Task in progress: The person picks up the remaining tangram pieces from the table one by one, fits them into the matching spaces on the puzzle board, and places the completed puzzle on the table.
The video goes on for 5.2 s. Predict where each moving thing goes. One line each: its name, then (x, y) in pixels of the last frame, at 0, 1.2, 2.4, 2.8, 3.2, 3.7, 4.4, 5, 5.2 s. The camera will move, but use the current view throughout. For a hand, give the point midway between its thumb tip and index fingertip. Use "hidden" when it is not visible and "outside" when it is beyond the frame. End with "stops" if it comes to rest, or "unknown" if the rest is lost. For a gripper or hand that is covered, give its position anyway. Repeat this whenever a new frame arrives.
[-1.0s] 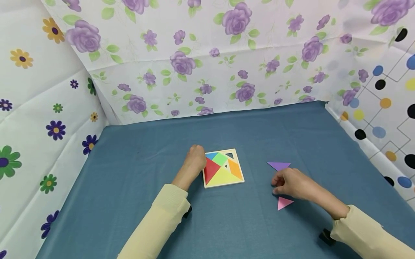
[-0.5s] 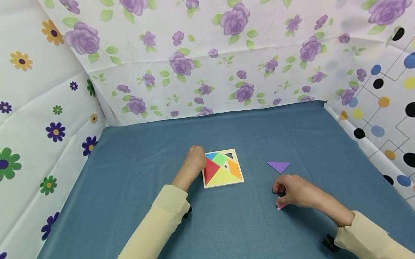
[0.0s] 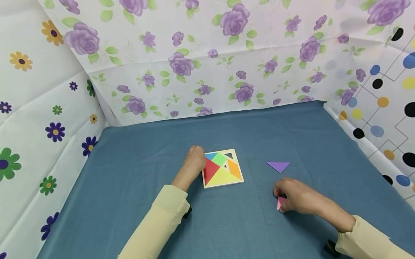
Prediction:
small pink triangle piece: (281, 203) (279, 201) (277, 203) (276, 200) (276, 197) (272, 192) (268, 184) (260, 180) (258, 178)
right hand: (273, 203) (270, 202) (270, 205) (269, 200) (269, 196) (266, 194) (263, 184) (256, 178) (254, 176)

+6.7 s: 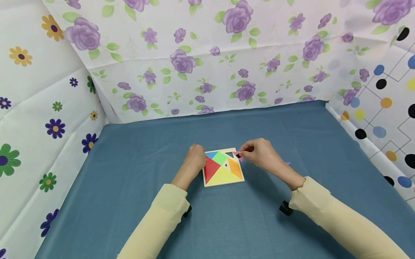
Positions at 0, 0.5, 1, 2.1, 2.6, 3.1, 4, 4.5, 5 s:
small pink triangle piece: (238, 155) (234, 157) (231, 159) (229, 162) (229, 163) (228, 164) (225, 165) hidden hidden
right hand: (236, 154) (231, 154) (228, 156) (224, 159) (224, 161) (223, 162) (221, 164) (220, 164) (218, 166)

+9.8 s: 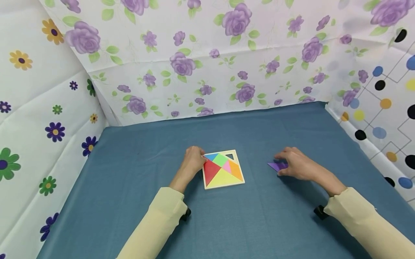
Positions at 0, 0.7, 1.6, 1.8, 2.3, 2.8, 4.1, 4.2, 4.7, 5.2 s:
purple triangle piece: (279, 167) (280, 167) (280, 168) (279, 169) (279, 167) (277, 165) (277, 161) (278, 161) (281, 157) (283, 148)
right hand: (271, 165) (274, 167) (273, 168) (274, 169) (274, 168) (275, 163) (277, 157) (277, 156) (279, 152) (279, 145)

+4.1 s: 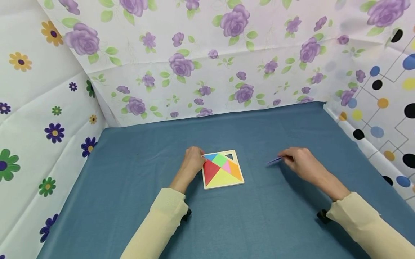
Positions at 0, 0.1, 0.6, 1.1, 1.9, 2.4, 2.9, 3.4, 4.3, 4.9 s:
purple triangle piece: (276, 161) (276, 160) (280, 157) (281, 148) (274, 131) (273, 126) (266, 125) (262, 127) (253, 137) (246, 142)
right hand: (276, 157) (276, 156) (278, 152) (278, 145) (275, 130) (273, 124) (266, 122) (262, 123) (252, 132) (245, 137)

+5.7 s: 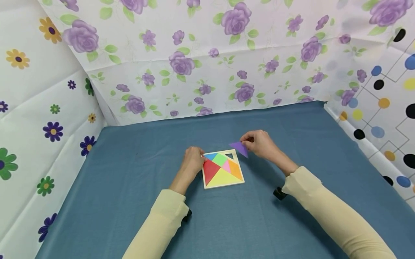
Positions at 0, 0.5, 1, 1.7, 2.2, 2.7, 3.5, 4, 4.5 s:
purple triangle piece: (240, 147) (237, 149) (235, 150) (232, 152) (230, 153) stops
right hand: (238, 142) (235, 143) (232, 144) (229, 146) (227, 147) stops

